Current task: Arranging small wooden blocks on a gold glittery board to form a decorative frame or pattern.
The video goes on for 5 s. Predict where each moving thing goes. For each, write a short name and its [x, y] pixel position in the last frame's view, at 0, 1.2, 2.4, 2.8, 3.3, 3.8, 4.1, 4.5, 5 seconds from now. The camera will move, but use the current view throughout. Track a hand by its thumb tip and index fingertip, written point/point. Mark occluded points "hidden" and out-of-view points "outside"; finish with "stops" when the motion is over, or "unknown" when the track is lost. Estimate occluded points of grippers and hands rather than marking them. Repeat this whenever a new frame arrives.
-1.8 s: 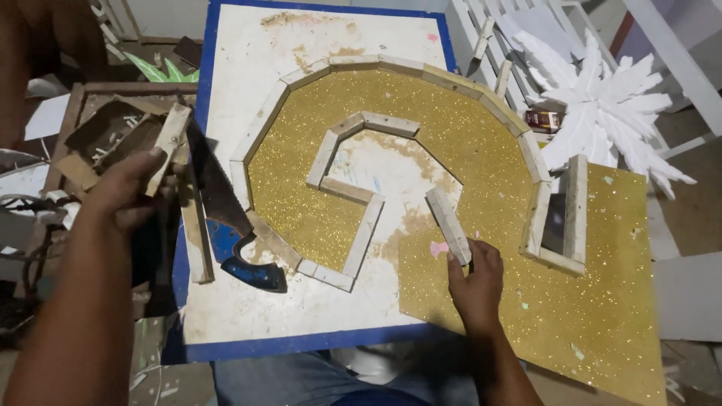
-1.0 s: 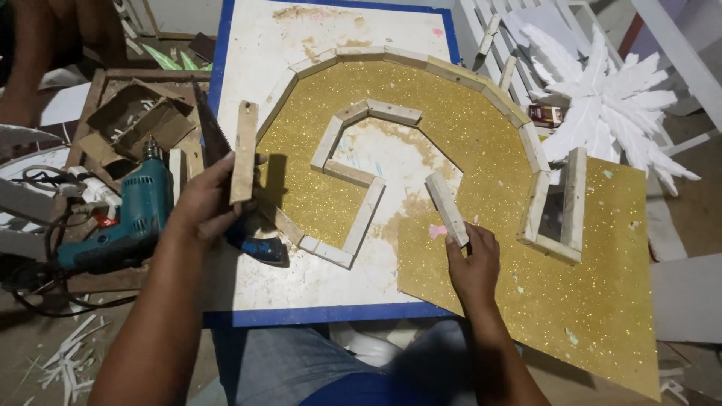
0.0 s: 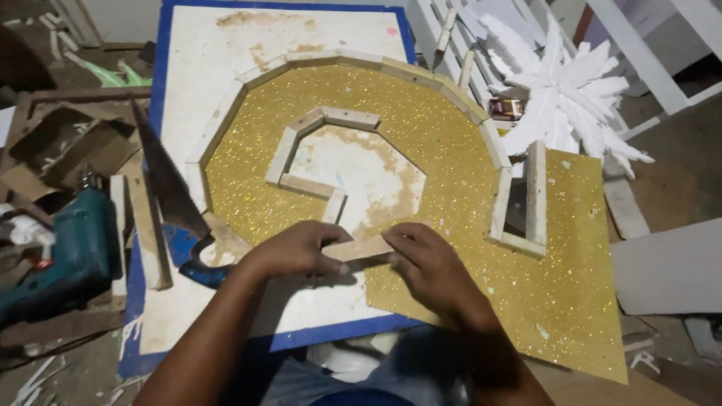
tan wooden block: [359, 249] [406, 144] stops
left hand: [347, 272]/[351, 251] [379, 129]/[382, 114] [373, 114]/[380, 115] [372, 119]/[379, 117] [379, 118]/[381, 118] [381, 117]/[381, 116] [381, 116]/[381, 115] [371, 117]/[381, 117] [378, 126]/[382, 116]
right hand: [389, 258]/[384, 238] [425, 171]/[439, 145] [440, 160]/[438, 148] [430, 169]/[431, 154] stops

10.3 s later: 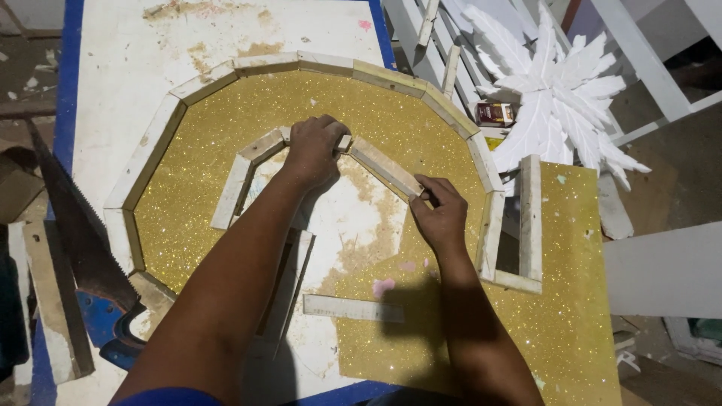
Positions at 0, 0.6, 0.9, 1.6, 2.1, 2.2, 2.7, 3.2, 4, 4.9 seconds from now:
left hand: [335, 153]/[349, 133] [342, 154]/[353, 134] [345, 153]/[353, 134] [352, 155]/[353, 137] [351, 155]/[352, 137] [350, 155]/[354, 135] [350, 155]/[354, 136] stops

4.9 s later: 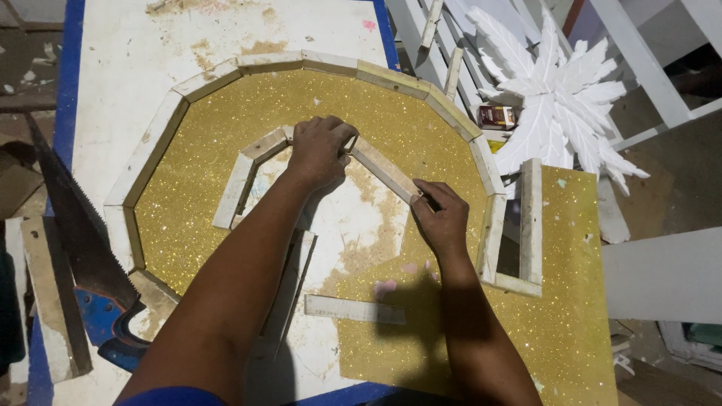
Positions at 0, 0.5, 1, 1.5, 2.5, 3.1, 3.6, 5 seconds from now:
left hand: [347, 157]/[357, 134] [347, 158]/[357, 134] [347, 158]/[357, 134] [353, 152]/[362, 132] [358, 145]/[359, 134] [361, 156]/[361, 136] [359, 157]/[364, 134] [350, 155]/[367, 140]
right hand: [415, 200]/[414, 182] [414, 200]/[414, 182] [415, 200]/[414, 181] [415, 201]/[414, 182] [422, 192]/[433, 167] [425, 189]/[435, 167] [412, 197]/[419, 176] [409, 202]/[416, 176]

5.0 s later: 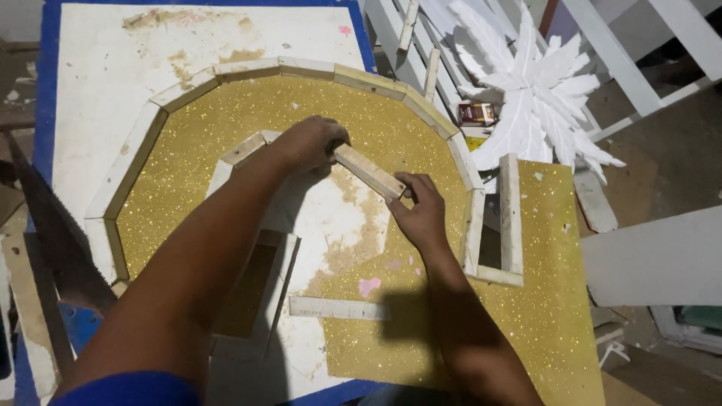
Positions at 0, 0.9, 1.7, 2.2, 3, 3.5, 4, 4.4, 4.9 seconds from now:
tan wooden block: [369, 171] [372, 175] [95, 146] [88, 169] stops
whitish wooden block: [338, 308] [338, 308] [342, 307] [346, 310] [357, 326] [351, 328] [386, 194] [374, 170] [369, 170]
left hand: [331, 159]/[348, 143] [337, 173]/[353, 151] [115, 170]/[91, 178] [310, 311]/[308, 283] [334, 337]/[327, 289] [314, 314]/[337, 313] [320, 251]/[314, 221] [325, 178]/[322, 164] [339, 156]/[348, 136]
right hand: [391, 202]/[397, 176] [408, 193]/[402, 175] [362, 327]/[369, 292] [375, 329]/[379, 305] [380, 344]/[375, 315] [368, 338]/[363, 311] [391, 230]/[398, 204] [391, 195]/[408, 159] [389, 203]/[401, 179]

